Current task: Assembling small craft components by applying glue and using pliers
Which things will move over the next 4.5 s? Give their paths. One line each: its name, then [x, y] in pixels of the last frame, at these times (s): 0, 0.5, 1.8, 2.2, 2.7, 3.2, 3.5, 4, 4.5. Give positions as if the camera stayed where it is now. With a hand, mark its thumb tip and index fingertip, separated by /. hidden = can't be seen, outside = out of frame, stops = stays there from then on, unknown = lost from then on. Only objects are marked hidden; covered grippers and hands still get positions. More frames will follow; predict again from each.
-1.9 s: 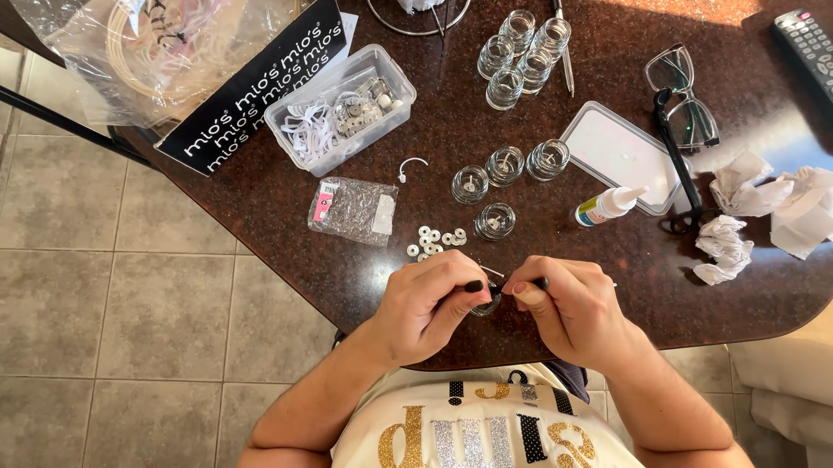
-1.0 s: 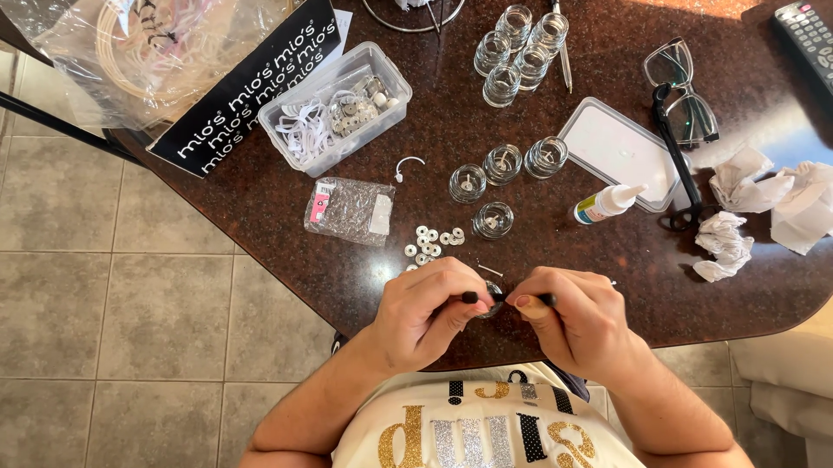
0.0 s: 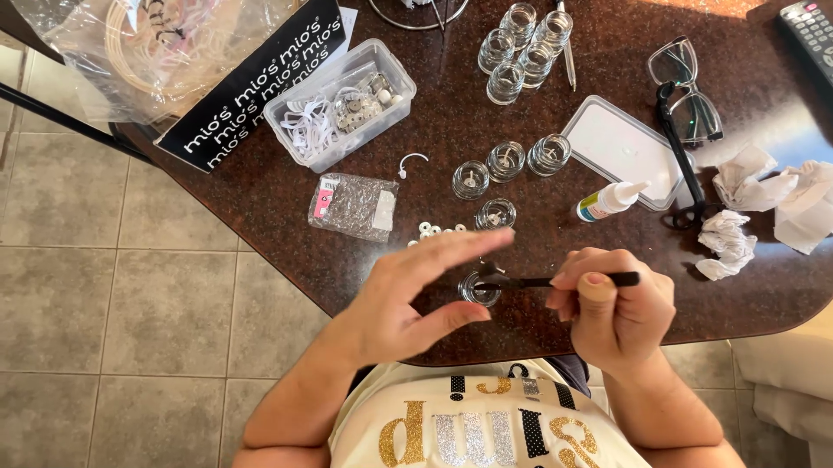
black long-nose pliers: [531, 281] [507, 280] [501, 275] [510, 270] [508, 263] [508, 270] [510, 270] [502, 272] [501, 273]
left hand: [486, 311]/[498, 241] [495, 282]/[504, 274] [483, 273]/[493, 266] [497, 275]/[505, 266] [496, 312]/[497, 255] [495, 309]/[497, 258] [494, 308]/[497, 257] [493, 307]/[492, 262] [492, 306]/[491, 264]
right hand: [597, 274]/[568, 284] [540, 264]/[528, 283] [500, 270]/[495, 256] [499, 266]/[479, 250] [505, 251]/[485, 240] [511, 246]/[492, 242] [522, 248]/[505, 242] [493, 262]/[478, 255] [493, 263]/[481, 256]

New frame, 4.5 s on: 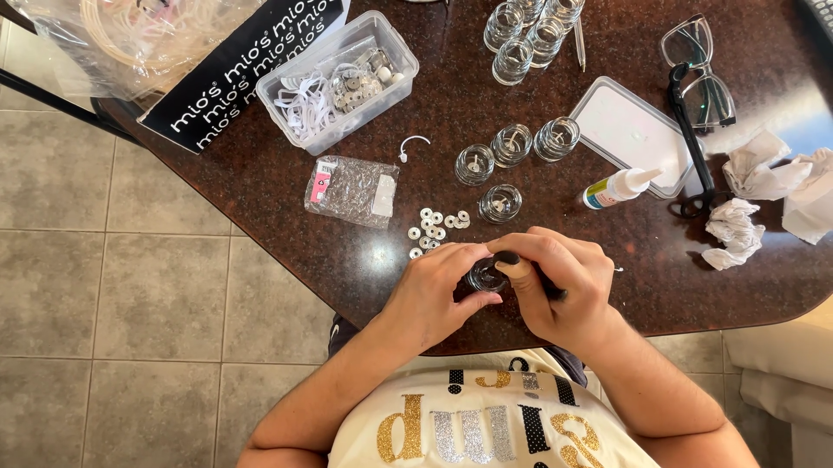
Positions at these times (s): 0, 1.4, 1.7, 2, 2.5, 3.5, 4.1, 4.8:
black long-nose pliers: [508, 264] [706, 312] [688, 306] [677, 303] [667, 307] [591, 276] [533, 282] [510, 275]
small glass jar with wick: [485, 274] [486, 283] [428, 181] stops
small glass jar with wick: [475, 164] [475, 164] [475, 164] [475, 164] [506, 257] hidden hidden [488, 288]
left hand: [494, 296]/[494, 252] [498, 303]/[498, 259] [440, 203]/[434, 147] [454, 198]/[444, 130] [492, 259]/[528, 225] [559, 335]/[575, 299] [520, 293]/[529, 275] [499, 271]/[507, 271]
right hand: [499, 254]/[487, 246] [830, 233]/[776, 288] [831, 228]/[793, 218] [832, 226]/[778, 227] outside/[770, 235] [676, 201]/[604, 194] [584, 301]/[551, 276] [558, 276]/[533, 274]

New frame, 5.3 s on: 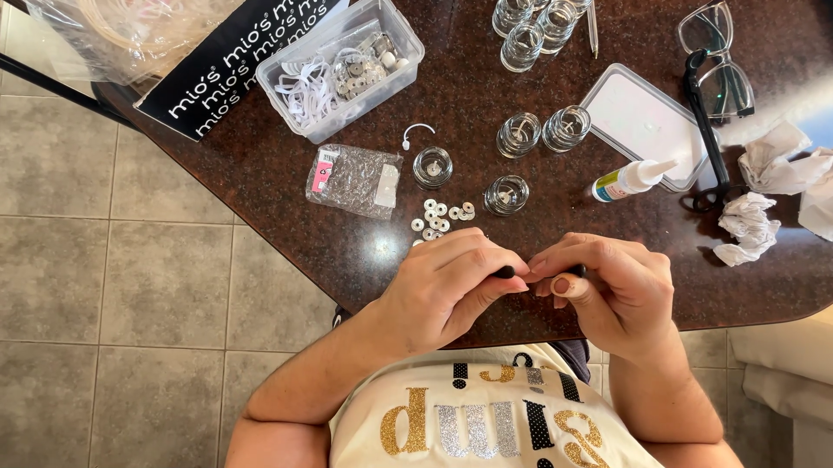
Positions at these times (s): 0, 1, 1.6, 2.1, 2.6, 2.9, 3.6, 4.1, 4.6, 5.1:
black long-nose pliers: [523, 276] [526, 285] [685, 250] [680, 263] [665, 263] [652, 267] [533, 284] [519, 278] [509, 278] [507, 281]
small glass jar with wick: hidden hidden [497, 284] [475, 133] [469, 145] stops
small glass jar with wick: [506, 195] [506, 195] [506, 195] [506, 195] [512, 196] [494, 281] hidden hidden hidden hidden
left hand: [520, 277]/[524, 273] [523, 283]/[523, 282] [503, 306]/[502, 268] [477, 156]/[477, 120] [509, 223]/[518, 171] [474, 267]/[514, 269] [523, 297]/[527, 282] [513, 279]/[520, 276] [504, 280]/[511, 277] [498, 284]/[505, 281]
right hand: [555, 279]/[539, 275] [543, 289]/[538, 288] outside/[817, 285] outside/[806, 292] outside/[792, 289] outside/[780, 295] [610, 285]/[580, 278] [554, 270]/[540, 278] [547, 274]/[534, 279] [535, 286]/[530, 287]

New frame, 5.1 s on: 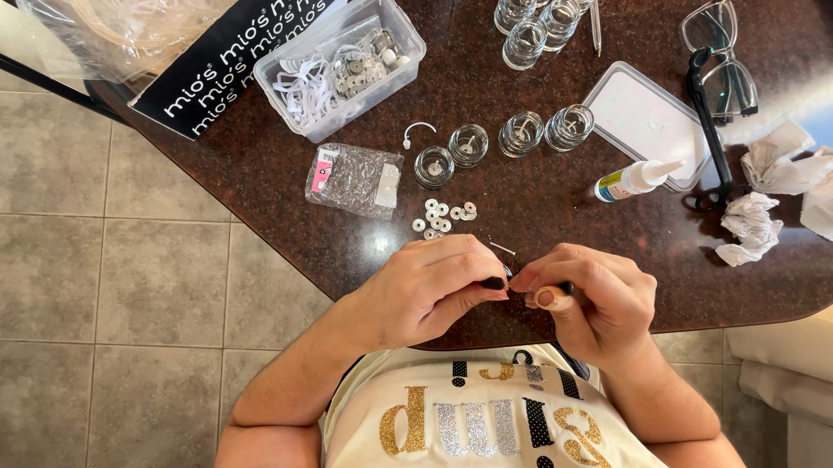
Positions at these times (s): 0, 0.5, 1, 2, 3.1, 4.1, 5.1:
black long-nose pliers: [508, 285] [521, 298] [527, 297] [516, 272] [519, 281] [523, 294] [529, 295]
left hand: [499, 288]/[505, 285] [514, 300]/[521, 293] [524, 302]/[528, 295] [512, 273]/[516, 269] [517, 282]/[520, 279] [516, 295]/[522, 289] [524, 295]/[527, 291]
right hand: [536, 290]/[530, 290] [548, 298]/[535, 296] [565, 297]/[543, 289] [561, 260]/[542, 266] [556, 273]/[539, 275] [551, 292]/[540, 292] [557, 291]/[545, 291]

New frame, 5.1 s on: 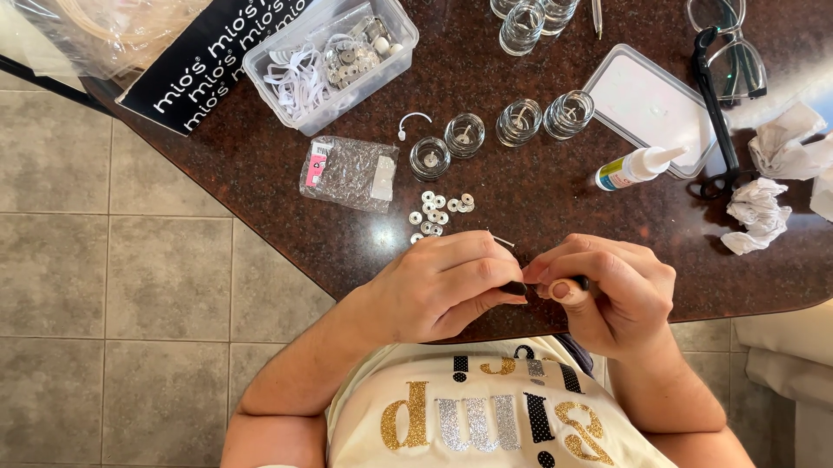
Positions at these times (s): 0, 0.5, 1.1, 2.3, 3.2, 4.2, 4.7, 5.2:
black long-nose pliers: [526, 289] [527, 289] [724, 264] [699, 281] [598, 307] [573, 262] [526, 272] [513, 272]
small glass jar with wick: hidden hidden [494, 265] [474, 148] stops
small glass jar with wick: [518, 122] [518, 122] [518, 122] [519, 250] hidden [490, 281] [486, 282] [483, 281]
left hand: [520, 289]/[523, 284] [521, 292]/[527, 286] [513, 291]/[501, 242] [512, 261]/[517, 237] [553, 316]/[572, 289] [500, 298]/[494, 260] stops
right hand: [554, 284]/[542, 283] [554, 282]/[543, 282] outside/[807, 290] outside/[832, 289] [602, 328]/[573, 246] [685, 217]/[630, 192] [592, 247]/[554, 221] [566, 251]/[531, 231]

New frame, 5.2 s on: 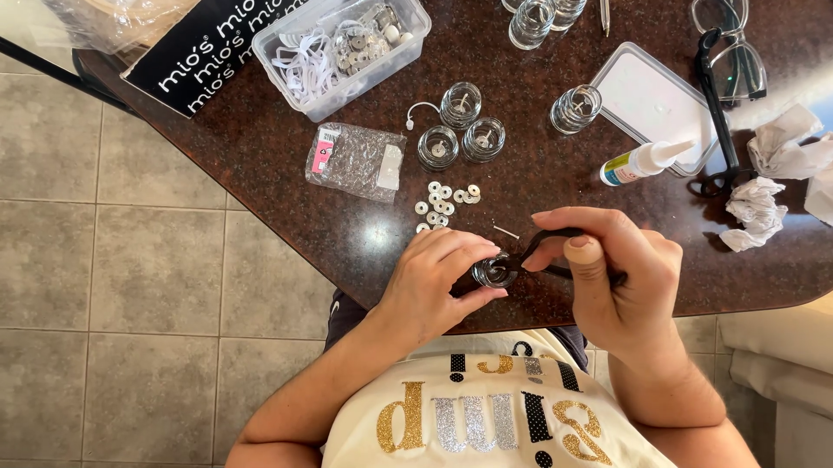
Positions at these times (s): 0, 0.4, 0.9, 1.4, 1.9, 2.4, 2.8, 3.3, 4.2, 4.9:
black long-nose pliers: [526, 259] [523, 257] [521, 260] [522, 254] [521, 260] [520, 261] [523, 266] [523, 273] [643, 308] [698, 282]
small glass jar with wick: [493, 269] [493, 268] [493, 269] [493, 271] [492, 271] [493, 271] [492, 271] [491, 273] [493, 276] [529, 169]
left hand: [506, 289]/[495, 253] [508, 290]/[494, 249] [507, 290]/[494, 250] [502, 287]/[498, 250] [501, 288]/[498, 250] [500, 288]/[498, 250] [500, 287]/[496, 251] [500, 288]/[497, 250] [498, 289]/[499, 260] [530, 196]/[525, 161]
right hand: [581, 237]/[542, 219] [558, 255]/[528, 233] [537, 264]/[510, 245] [555, 257]/[518, 232] [556, 267]/[518, 239] [553, 265]/[517, 241] [539, 269]/[509, 253] [535, 276]/[509, 259] [670, 319]/[632, 296] [812, 288]/[771, 308]

